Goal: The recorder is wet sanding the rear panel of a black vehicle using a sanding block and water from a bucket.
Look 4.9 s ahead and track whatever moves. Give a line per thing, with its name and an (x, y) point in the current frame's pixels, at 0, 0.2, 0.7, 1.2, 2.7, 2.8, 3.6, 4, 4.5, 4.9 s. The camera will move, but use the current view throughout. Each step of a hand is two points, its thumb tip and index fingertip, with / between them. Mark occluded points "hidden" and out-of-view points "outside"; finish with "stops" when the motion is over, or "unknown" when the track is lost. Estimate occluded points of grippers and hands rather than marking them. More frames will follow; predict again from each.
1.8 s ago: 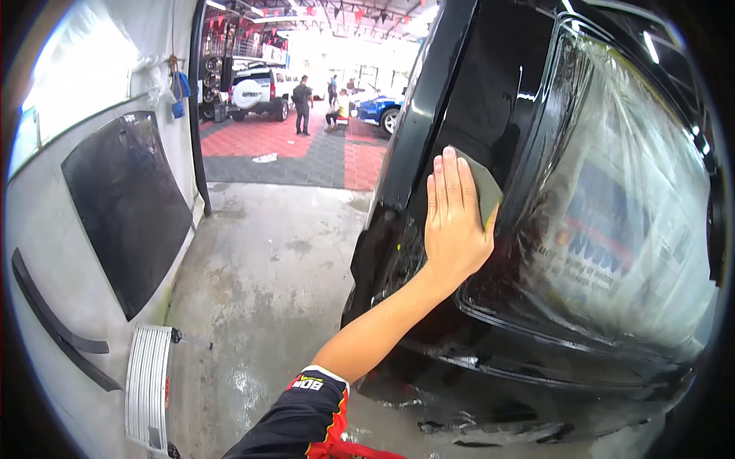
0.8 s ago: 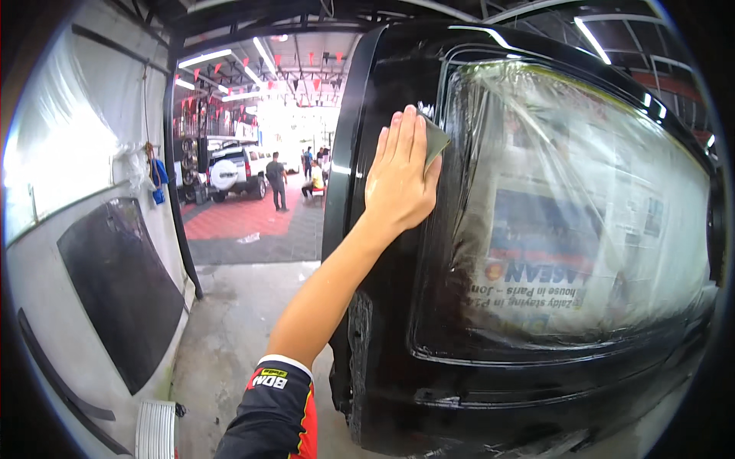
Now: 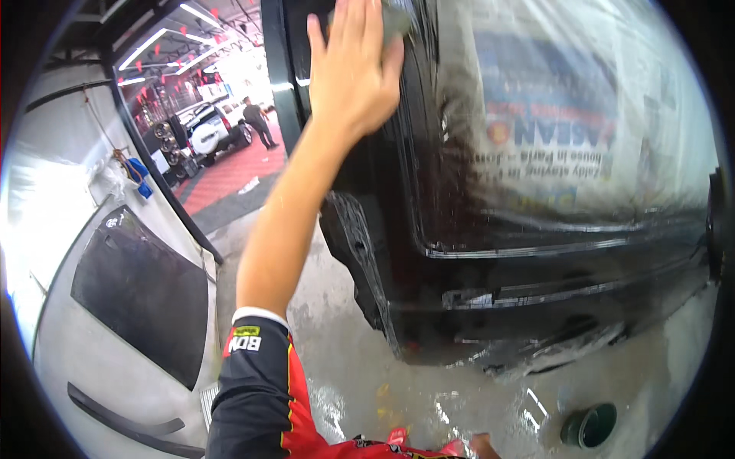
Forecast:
sanding block wrapped in gray sandpaper: (381, 21) (395, 195) (465, 286) (546, 273) (464, 273) (457, 274) (431, 363) (437, 338) (418, 310) (392, 305)
left hand: (396, 40)/outside (406, 212)/(391, 166) (447, 291)/(476, 266) (532, 276)/(556, 251) (456, 287)/(494, 272) (443, 289)/(482, 274) (425, 354)/(428, 362) (350, 342)/(347, 345) (306, 319)/(308, 318) (304, 319)/(307, 318)

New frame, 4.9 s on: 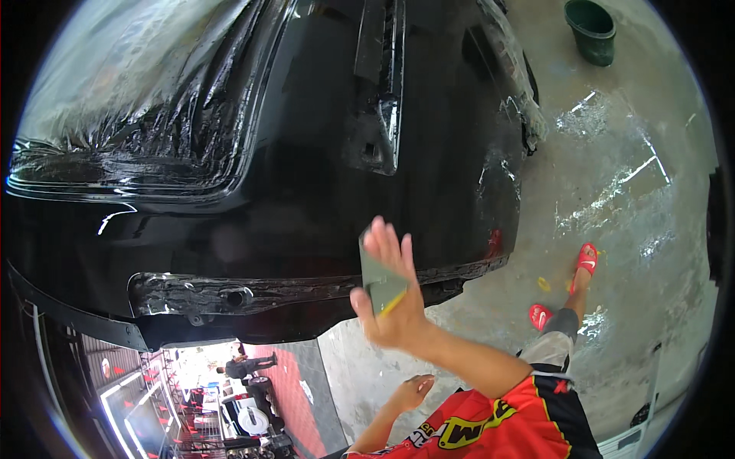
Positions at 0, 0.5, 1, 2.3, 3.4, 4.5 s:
sanding block wrapped in gray sandpaper: (382, 275) (408, 230) (415, 216) (300, 265) (364, 206) (410, 264)
left hand: (431, 379)/(432, 374) (438, 385)/(438, 381) (444, 389)/(445, 384) (447, 378)/(448, 374) (442, 382)/(443, 381) (455, 380)/(457, 377)
right hand: (364, 262)/(375, 208) (383, 240)/(399, 194) (395, 238)/(404, 185) (332, 289)/(290, 244) (351, 238)/(371, 176) (399, 272)/(387, 231)

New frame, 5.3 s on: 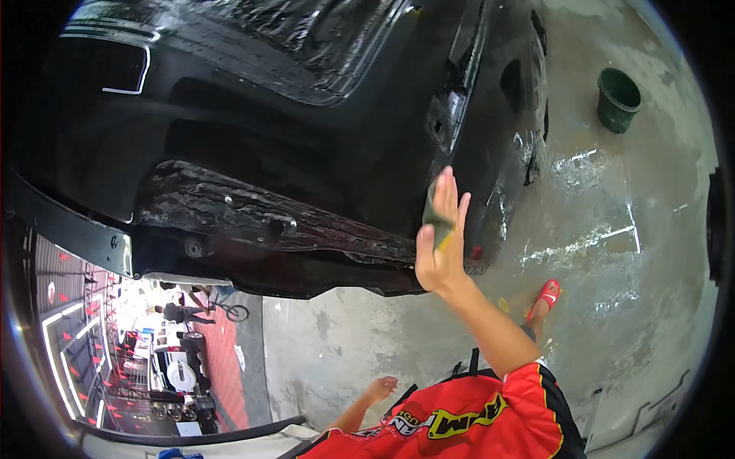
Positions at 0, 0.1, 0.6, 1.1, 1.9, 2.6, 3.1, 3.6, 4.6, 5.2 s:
sanding block wrapped in gray sandpaper: (438, 213) (427, 237) (450, 171) (555, 221) (624, 85) (628, 84) (619, 138) (583, 81) outside outside
left hand: (396, 378)/(397, 378) (394, 381)/(396, 381) (396, 369)/(398, 368) (478, 324)/(479, 326) (612, 82)/(613, 90) (619, 78)/(623, 89) (613, 157)/(615, 163) (561, 66)/(558, 71) outside outside
right hand: (415, 233)/(440, 184) (410, 246)/(437, 198) (434, 176)/(454, 139) (550, 218)/(539, 224) (628, 72)/(628, 86) (624, 76)/(622, 88) (621, 139)/(622, 139) (579, 72)/(575, 79) outside outside

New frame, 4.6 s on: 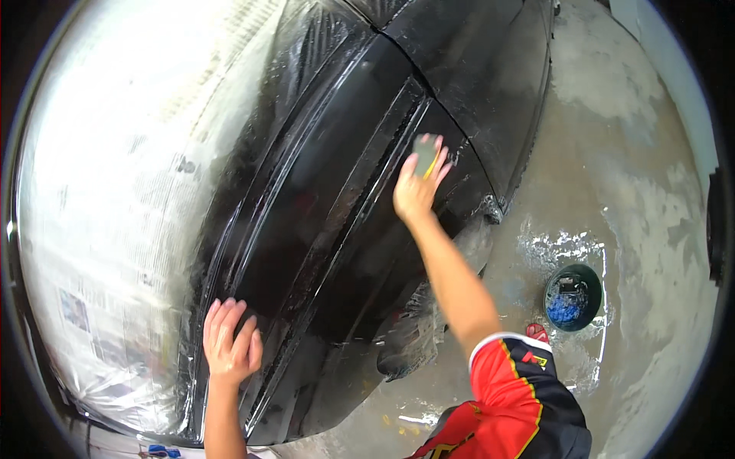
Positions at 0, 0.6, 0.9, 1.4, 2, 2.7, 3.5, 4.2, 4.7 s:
sanding block wrapped in gray sandpaper: (426, 156) (423, 140) (426, 150) (415, 177) (475, 202) (454, 218) (469, 214) (454, 182) (500, 201)
left hand: (252, 326)/(252, 313) (260, 278)/(262, 259) (254, 282)/(256, 265) (235, 284)/(238, 262) (244, 283)/(239, 261) (254, 263)/(249, 237) (251, 258)/(245, 241) (248, 262)/(242, 235) (264, 254)/(259, 232)
right hand: (409, 160)/(427, 139) (409, 146)/(429, 114) (414, 162)/(428, 130) (408, 184)/(432, 161) (468, 191)/(473, 193) (448, 214)/(461, 218) (468, 206)/(475, 211) (450, 190)/(470, 171) (497, 192)/(503, 198)

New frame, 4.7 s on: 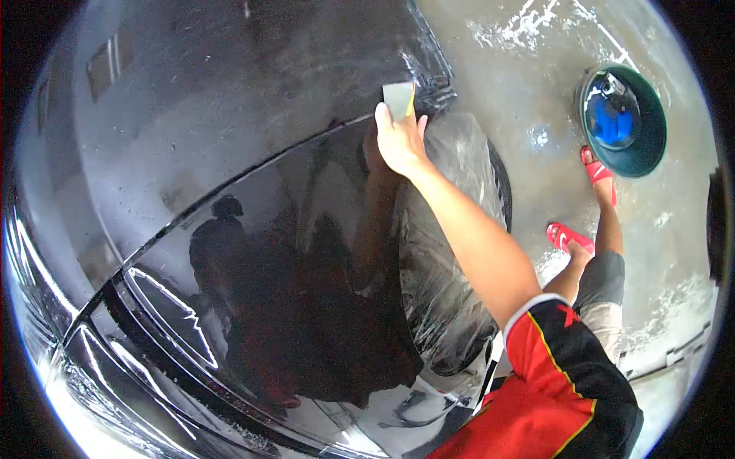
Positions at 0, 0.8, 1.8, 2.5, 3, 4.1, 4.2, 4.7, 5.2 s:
sanding block wrapped in gray sandpaper: (399, 101) (426, 80) (419, 410) (612, 102) (613, 136) (269, 201) (297, 211) (267, 326) (283, 172)
left hand: outside outside outside (473, 357)/(471, 337) (529, 284)/(539, 279) (327, 437)/(313, 428) (324, 434)/(304, 425) (340, 430)/(315, 423) (341, 435)/(316, 426)
right hand: (378, 103)/(400, 88) (408, 77)/(430, 80) (398, 411)/(407, 379) (605, 98)/(598, 95) (613, 124)/(608, 132) (273, 244)/(283, 183) (270, 249)/(280, 194) (272, 341)/(271, 287) (277, 192)/(294, 138)

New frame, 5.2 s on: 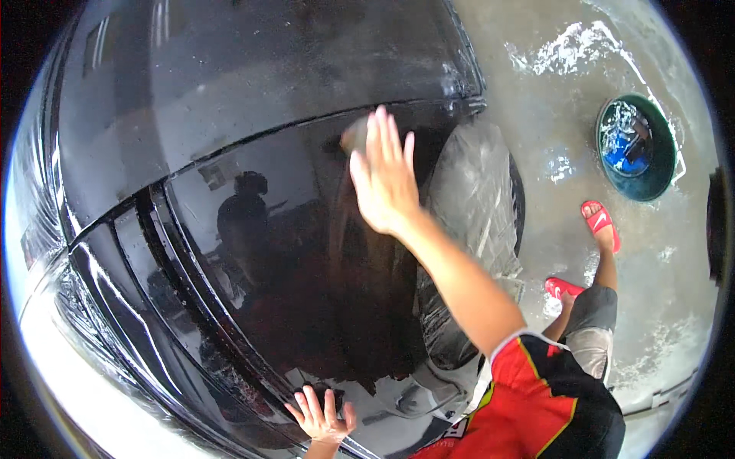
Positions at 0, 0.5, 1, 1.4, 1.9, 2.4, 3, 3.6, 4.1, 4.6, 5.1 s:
sanding block wrapped in gray sandpaper: (362, 138) (441, 99) (395, 230) (357, 290) (374, 376) (387, 405) (626, 149) (610, 150) (377, 213) (377, 374) (411, 403)
left hand: (344, 404)/(324, 389) (342, 402)/(322, 387) (352, 404)/(329, 387) (356, 393)/(337, 375) (341, 395)/(324, 379) (348, 395)/(329, 374) (439, 352)/(424, 335) (511, 322)/(514, 316) (349, 388)/(361, 364) (387, 421)/(375, 413) (380, 425)/(374, 417)
right hand: (354, 153)/(375, 113) (428, 102)/(446, 98) (381, 245)/(397, 204) (355, 304)/(369, 264) (368, 381)/(373, 356) (380, 407)/(377, 387) (616, 151)/(610, 153) (612, 147)/(608, 146) (373, 217)/(370, 214) (372, 375)/(375, 348) (401, 403)/(402, 385)

